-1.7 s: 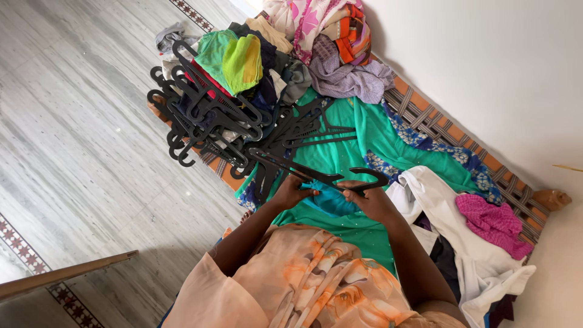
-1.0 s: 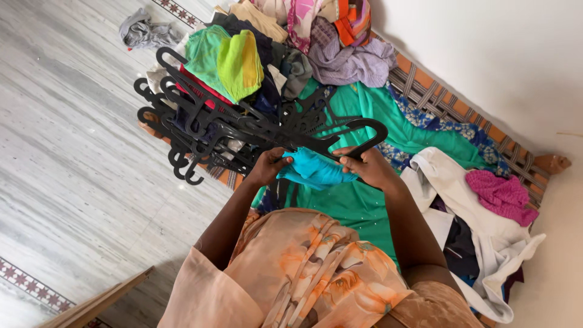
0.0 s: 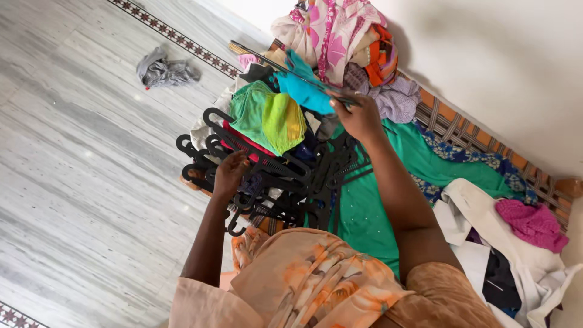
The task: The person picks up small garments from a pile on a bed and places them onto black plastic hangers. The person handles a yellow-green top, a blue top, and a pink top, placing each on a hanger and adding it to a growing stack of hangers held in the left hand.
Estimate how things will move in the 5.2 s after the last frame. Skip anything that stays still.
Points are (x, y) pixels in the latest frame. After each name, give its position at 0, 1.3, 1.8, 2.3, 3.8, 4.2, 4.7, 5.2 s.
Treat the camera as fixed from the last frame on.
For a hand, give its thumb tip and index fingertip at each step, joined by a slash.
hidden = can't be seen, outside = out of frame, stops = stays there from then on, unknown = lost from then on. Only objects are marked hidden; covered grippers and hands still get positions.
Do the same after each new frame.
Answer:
turquoise blue top with gold trim: (305, 87) (250, 122) (238, 114) (244, 118) (203, 88) stops
black plastic hanger: (296, 76) (237, 145) stops
pink patterned top: (532, 223) (532, 223) (532, 223) (532, 223) (532, 223) (532, 223) (532, 223) (537, 252)
left hand: (245, 160)/(242, 150) (230, 102)/(222, 97) (250, 129)/(245, 107) (256, 134)/(249, 108) (305, 232)/(295, 218) (303, 222)/(294, 210) (306, 229)/(295, 217) (307, 230)/(299, 217)
right hand: (329, 104)/(326, 94) (270, 109)/(278, 112) (251, 121)/(255, 103) (269, 146)/(277, 125) (423, 281)/(431, 284) (462, 305)/(474, 310) (438, 234)/(443, 231) (432, 248)/(435, 252)

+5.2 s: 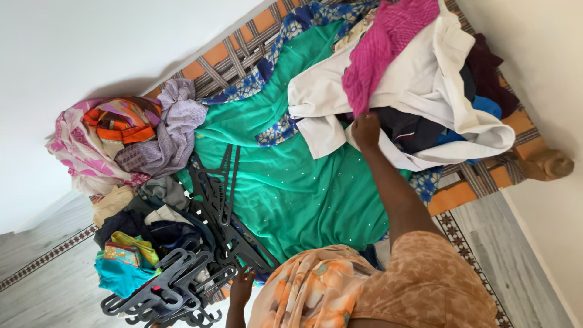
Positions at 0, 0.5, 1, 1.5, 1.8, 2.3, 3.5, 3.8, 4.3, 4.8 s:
pink patterned top: (383, 46) (280, 226) outside outside outside (189, 318) (234, 237) (239, 226) (232, 238) (204, 275)
left hand: (257, 266)/(247, 259) (272, 263)/(261, 234) (194, 259)/(198, 247) (206, 262)/(203, 248) (233, 269)/(234, 255) (218, 260)/(215, 255) (246, 273)/(240, 266) (244, 271)/(240, 263) (252, 261)/(250, 253) (249, 252)/(250, 253)
right hand: (354, 118)/(359, 118) (275, 251)/(277, 249) (224, 291)/(210, 245) (225, 271)/(217, 255) (214, 291)/(203, 269) (242, 260)/(229, 250) (288, 224)/(290, 215) (270, 225)/(278, 219) (272, 232)/(276, 229) (252, 253)/(258, 252)

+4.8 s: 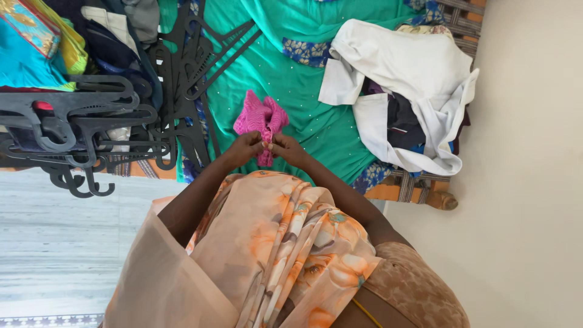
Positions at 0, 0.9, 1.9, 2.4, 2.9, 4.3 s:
pink patterned top: (262, 123) (263, 115) (264, 106) (267, 106) (264, 114) (266, 106)
left hand: (266, 144)/(262, 147) (262, 123)/(256, 123) (266, 110)/(261, 113) (264, 101)/(261, 104) (267, 112)/(264, 115) (242, 94)/(245, 94)
right hand: (270, 147)/(272, 150) (269, 118)/(263, 129) (272, 113)/(264, 116) (276, 113)/(270, 123) (269, 120)/(268, 124) (308, 101)/(304, 100)

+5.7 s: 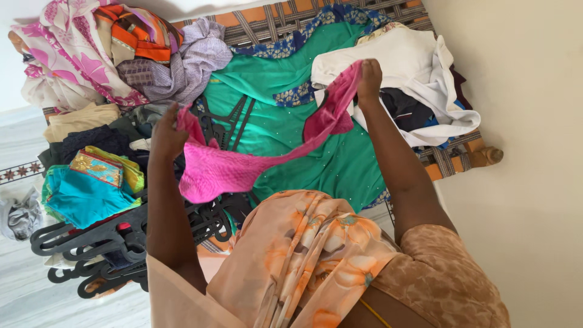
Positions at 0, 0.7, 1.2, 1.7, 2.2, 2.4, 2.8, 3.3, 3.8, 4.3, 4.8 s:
pink patterned top: (260, 161) (268, 158) (267, 166) (268, 162) (248, 88) (252, 64) (276, 147) (267, 155) (273, 159) (281, 170) (301, 155)
left hand: (182, 133)/(174, 102) (242, 216)/(242, 191) (236, 171)/(236, 157) (234, 145)/(235, 138) (197, 125)/(195, 118) (202, 138)/(199, 130) (251, 211)/(250, 198) (227, 161)/(222, 144) (227, 173)/(221, 170) (217, 180)/(219, 173) (219, 163)/(207, 151)
right hand: (366, 60)/(361, 63) (338, 200)/(332, 190) (313, 151)/(312, 142) (299, 135)/(296, 131) (329, 108)/(323, 108) (336, 119)/(331, 119) (337, 204)/(331, 198) (297, 148)/(289, 139) (321, 161)/(319, 158) (340, 170)/(341, 163) (361, 140)/(364, 135)

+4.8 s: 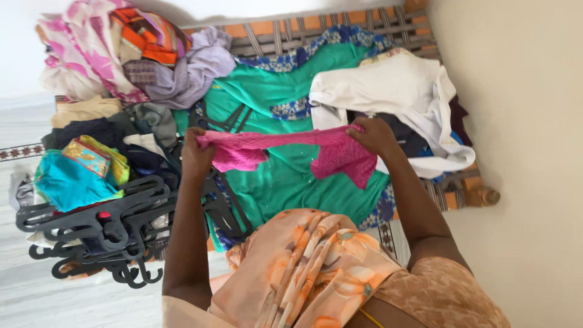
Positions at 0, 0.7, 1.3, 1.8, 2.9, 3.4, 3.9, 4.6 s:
pink patterned top: (287, 141) (278, 151) (285, 178) (265, 165) (279, 183) (263, 190) (251, 138) (285, 162)
left hand: (211, 145)/(201, 132) (216, 154)/(218, 162) (268, 165)/(272, 164) (256, 169)/(256, 167) (271, 181)/(266, 173) (245, 177)/(243, 175) (227, 126)/(224, 120) (264, 220)/(260, 208)
right hand: (347, 135)/(352, 131) (328, 151)/(337, 144) (275, 165)/(272, 161) (294, 184)/(290, 171) (294, 179)/(297, 151) (292, 188)/(287, 175) (276, 122)/(271, 116) (327, 222)/(322, 212)

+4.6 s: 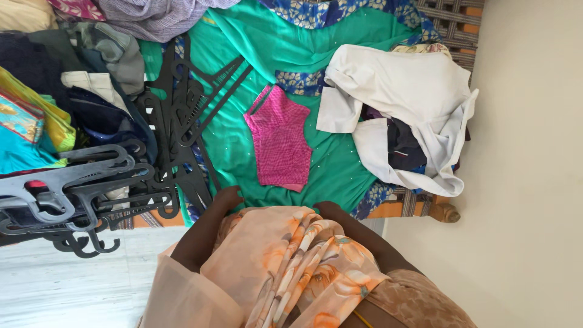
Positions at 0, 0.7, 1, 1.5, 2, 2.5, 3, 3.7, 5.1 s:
pink patterned top: (280, 138) (279, 141) (279, 135) (278, 141) (281, 142) (297, 158) (304, 139) (305, 149) (307, 161)
black plastic hanger: (211, 96) (211, 96) (211, 96) (211, 96) (231, 105) (250, 117) (290, 139) (301, 148) (310, 150)
left hand: (246, 198)/(242, 182) (262, 129)/(264, 123) (260, 132)/(256, 119) (219, 125)/(207, 111) (222, 141)/(218, 138) (243, 156)/(239, 146) (278, 164)/(278, 156) (286, 173)/(284, 159) (281, 174)/(281, 164)
right hand: (312, 214)/(308, 201) (276, 117)/(273, 105) (275, 109)/(270, 96) (287, 117)/(292, 103) (286, 126)/(289, 118) (310, 150)/(313, 142) (286, 164)/(291, 149) (283, 189)/(282, 170) (329, 139)/(337, 136)

